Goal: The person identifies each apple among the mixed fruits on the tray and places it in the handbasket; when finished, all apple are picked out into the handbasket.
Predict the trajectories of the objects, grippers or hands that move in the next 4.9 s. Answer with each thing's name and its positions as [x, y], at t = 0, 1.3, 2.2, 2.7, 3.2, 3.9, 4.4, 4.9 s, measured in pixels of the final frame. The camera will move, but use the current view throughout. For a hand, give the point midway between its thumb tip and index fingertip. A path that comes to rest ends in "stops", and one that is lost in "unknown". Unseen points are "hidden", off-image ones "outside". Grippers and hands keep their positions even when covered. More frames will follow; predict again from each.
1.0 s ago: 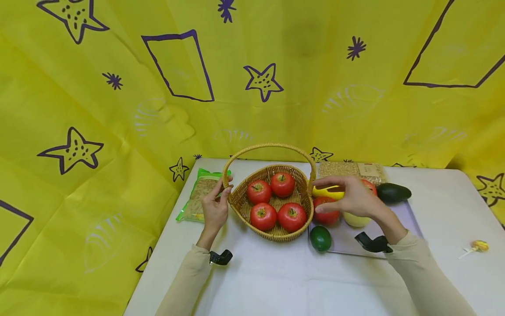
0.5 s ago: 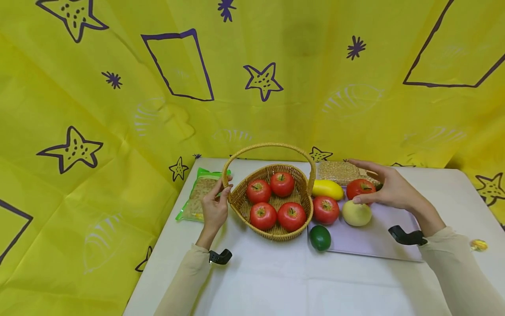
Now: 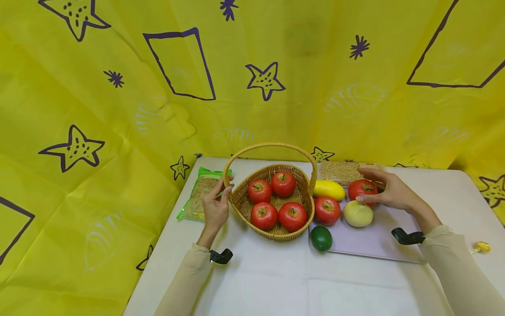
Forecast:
red apple: [363, 191] [363, 187] [352, 185] [331, 200] [303, 205] [269, 196] [254, 194] [247, 194]
right hand: [363, 185] [365, 181] [355, 178] [334, 193] [305, 200] [269, 192] [255, 191] [246, 191]

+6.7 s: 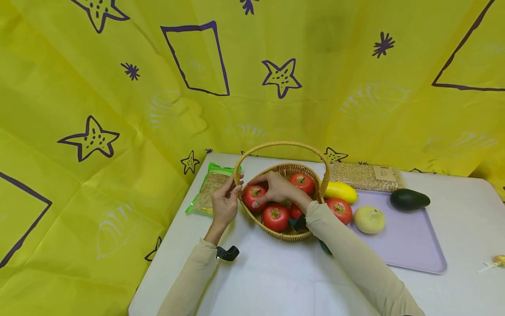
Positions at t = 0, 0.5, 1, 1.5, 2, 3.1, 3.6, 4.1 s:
red apple: [339, 212] [339, 212] [339, 212] [339, 212] [339, 212] [339, 211] [341, 205] [347, 203]
right hand: [254, 195] [261, 190] [282, 198] [322, 204] [339, 206] [333, 212] [341, 204] [348, 199]

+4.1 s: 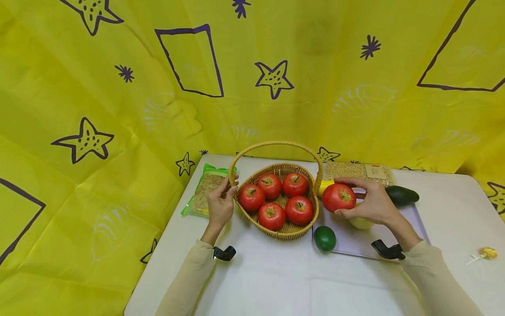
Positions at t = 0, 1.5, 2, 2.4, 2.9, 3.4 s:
red apple: [339, 199] [297, 197] [282, 192] stops
right hand: [340, 197] [299, 192] [283, 188] stops

